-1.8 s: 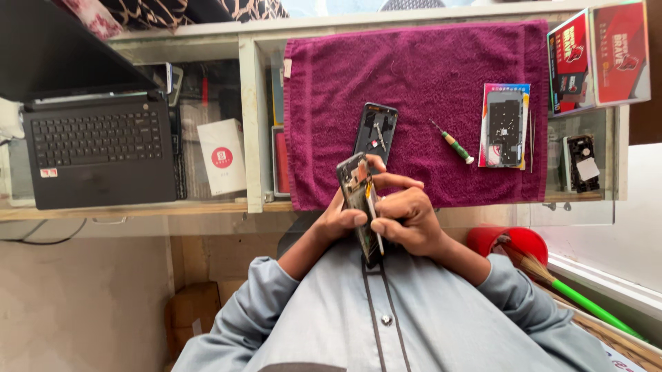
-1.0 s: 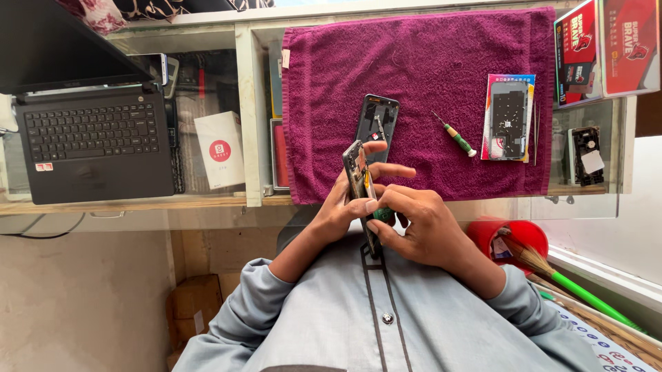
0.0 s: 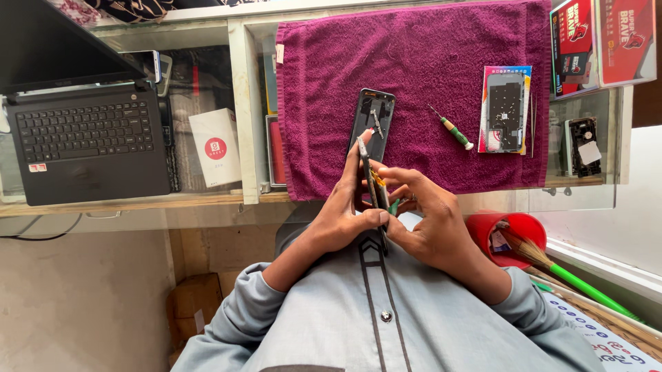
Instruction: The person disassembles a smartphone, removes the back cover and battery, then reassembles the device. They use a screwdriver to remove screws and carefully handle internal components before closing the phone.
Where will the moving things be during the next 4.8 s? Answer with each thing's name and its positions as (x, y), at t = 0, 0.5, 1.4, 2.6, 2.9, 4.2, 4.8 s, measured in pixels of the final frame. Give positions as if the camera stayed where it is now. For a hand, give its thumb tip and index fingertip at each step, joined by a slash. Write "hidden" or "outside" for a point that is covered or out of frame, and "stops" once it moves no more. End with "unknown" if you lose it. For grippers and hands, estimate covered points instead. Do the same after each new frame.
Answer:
opened smartphone body: (371, 192) (359, 188) (353, 185) (350, 185) (351, 179) (350, 192) (349, 194)
white phone battery with green tab: (383, 194) (371, 196) (370, 195) (367, 193) (369, 192) (366, 199) (368, 200)
left hand: (386, 214)/(364, 130) (363, 202)/(378, 161) (370, 203)/(368, 174) (367, 207)/(371, 164) (364, 208)/(364, 180) (363, 213)/(376, 178) (365, 215)/(365, 172)
right hand: (381, 216)/(380, 169) (376, 226)/(367, 174) (374, 225)/(363, 173) (372, 228)/(364, 176) (370, 237)/(365, 176) (370, 234)/(376, 197) (374, 231)/(376, 199)

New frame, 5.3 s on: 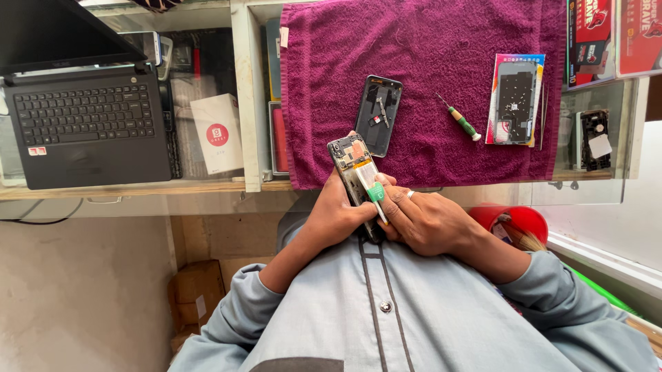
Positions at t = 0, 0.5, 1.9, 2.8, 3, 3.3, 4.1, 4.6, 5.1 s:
opened smartphone body: (355, 186) (356, 186) (356, 187) (358, 187) (358, 187) (362, 183) (355, 174) (338, 159) (347, 168)
white phone battery with green tab: (372, 190) (374, 191) (372, 190) (377, 190) (377, 190) (411, 183) (423, 153) (461, 138) (474, 133)
left hand: (376, 205)/(381, 173) (376, 207)/(384, 173) (375, 204)/(374, 171) (373, 203)/(370, 171) (375, 204)/(370, 168) (368, 198)/(377, 170) (357, 198)/(371, 160) (342, 164)/(352, 112) (339, 169)/(368, 128)
right hand: (381, 218)/(380, 187) (383, 217)/(381, 187) (384, 223)/(380, 178) (392, 222)/(379, 180) (393, 221)/(379, 179) (429, 195)/(406, 171) (449, 155)/(419, 141) (464, 152)/(461, 123) (521, 133)/(474, 116)

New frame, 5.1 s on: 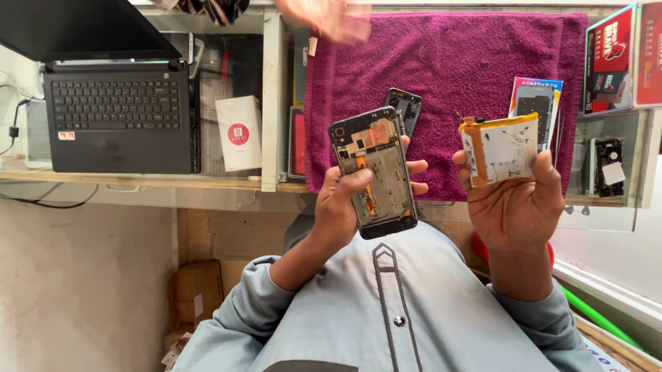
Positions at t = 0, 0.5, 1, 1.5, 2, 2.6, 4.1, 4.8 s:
white phone battery with green tab: (501, 150) (472, 174) (460, 177) (397, 193) (396, 195) (399, 199) (382, 199) (382, 198)
left hand: (367, 173)/(398, 136) (367, 168)/(397, 151) (364, 176)/(396, 149) (326, 164)/(384, 125) (321, 174)/(398, 125) (328, 189)/(406, 135) (350, 161)/(397, 137) (360, 157)/(391, 144)
right hand: (549, 154)/(502, 133) (482, 196)/(470, 143) (478, 192)/(456, 143) (374, 204)/(397, 154) (375, 202)/(401, 149) (378, 205)/(403, 154) (372, 209)/(403, 148) (378, 236)/(395, 185)

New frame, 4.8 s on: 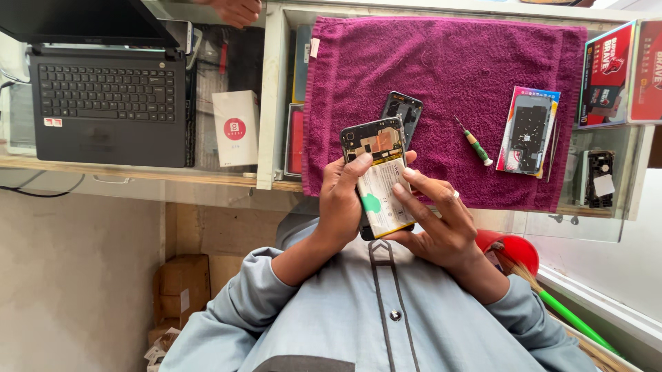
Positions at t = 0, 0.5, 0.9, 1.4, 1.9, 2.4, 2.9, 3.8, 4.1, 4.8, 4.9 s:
opened smartphone body: (379, 178) (378, 177) (378, 177) (380, 182) (381, 182) (387, 181) (394, 181) (387, 175) (399, 171) stops
white phone battery with green tab: (385, 197) (383, 195) (383, 197) (385, 202) (387, 202) (390, 201) (396, 200) (390, 191) (402, 181) stops
left hand: (364, 155)/(395, 143) (362, 165)/(384, 149) (366, 164)/(395, 146) (374, 172)/(396, 150) (375, 171)/(398, 151) (393, 174)/(401, 153) (405, 175)/(408, 156) (391, 159)/(393, 148) (398, 185)/(387, 147) (405, 209)/(386, 137) (403, 207)/(385, 136)
right hand: (379, 235)/(398, 185) (374, 232)/(395, 186) (373, 229)/(393, 189) (376, 223)/(399, 193) (376, 228)/(401, 196) (381, 226)/(405, 195) (387, 223)/(412, 196) (401, 187)/(417, 151) (418, 176)/(414, 154) (418, 163)/(410, 166) (421, 163)/(410, 165)

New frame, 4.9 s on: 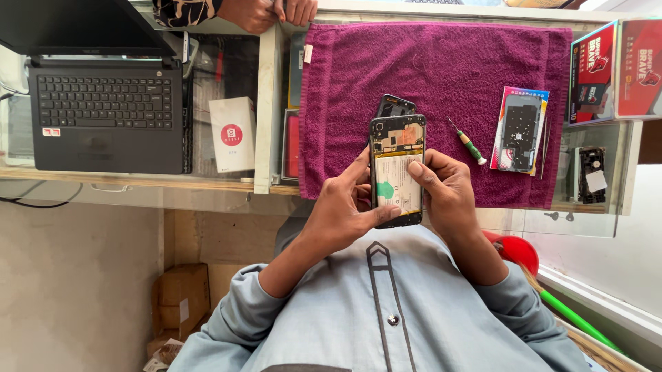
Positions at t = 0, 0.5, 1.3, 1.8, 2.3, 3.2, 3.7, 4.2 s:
opened smartphone body: (397, 170) (400, 170) (406, 170) (404, 169) (402, 169) (364, 177) (317, 159) (327, 155)
white phone battery with green tab: (398, 184) (398, 183) (403, 184) (400, 183) (399, 181) (363, 186) (320, 169) (331, 166)
left hand: (398, 209)/(379, 139) (393, 205)/(377, 140) (389, 206)/(387, 168) (389, 204)/(391, 178) (389, 202)/(392, 174) (354, 180)/(361, 177) (317, 163)/(317, 154) (326, 160)/(326, 147)
right hand: (415, 165)/(405, 167) (419, 165)/(403, 156) (422, 161)/(406, 153) (426, 159)/(407, 155) (421, 157)/(402, 153) (375, 171)/(364, 174) (408, 132)/(413, 130) (390, 123)/(398, 126)

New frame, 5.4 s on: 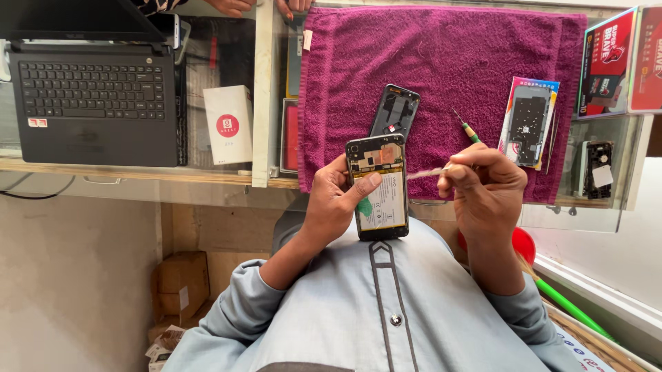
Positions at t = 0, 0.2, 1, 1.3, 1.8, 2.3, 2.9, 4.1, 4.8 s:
opened smartphone body: (379, 187) (382, 189) (382, 187) (388, 188) (389, 188) (388, 188) (386, 188) (386, 187) (331, 167)
white phone battery with green tab: (381, 199) (383, 201) (382, 200) (388, 202) (388, 202) (387, 202) (386, 200) (386, 200) (336, 177)
thin metal bracket strip: (425, 174) (412, 185) (388, 172) (394, 173) (391, 170) (394, 167) (394, 169) (396, 167) (330, 146)
left hand: (378, 178)/(383, 162) (379, 182)/(380, 153) (371, 171)/(380, 152) (380, 180)/(389, 154) (374, 171)/(389, 164) (372, 173)/(387, 160) (372, 171)/(386, 157) (380, 169)/(390, 161) (315, 151)/(324, 143)
right hand: (456, 169)/(456, 161) (429, 179)/(432, 167) (401, 177)/(408, 164) (408, 174)/(413, 163) (407, 172)/(409, 164) (413, 171)/(418, 160) (410, 169)/(415, 159) (416, 157)/(413, 147) (468, 144)/(479, 134)

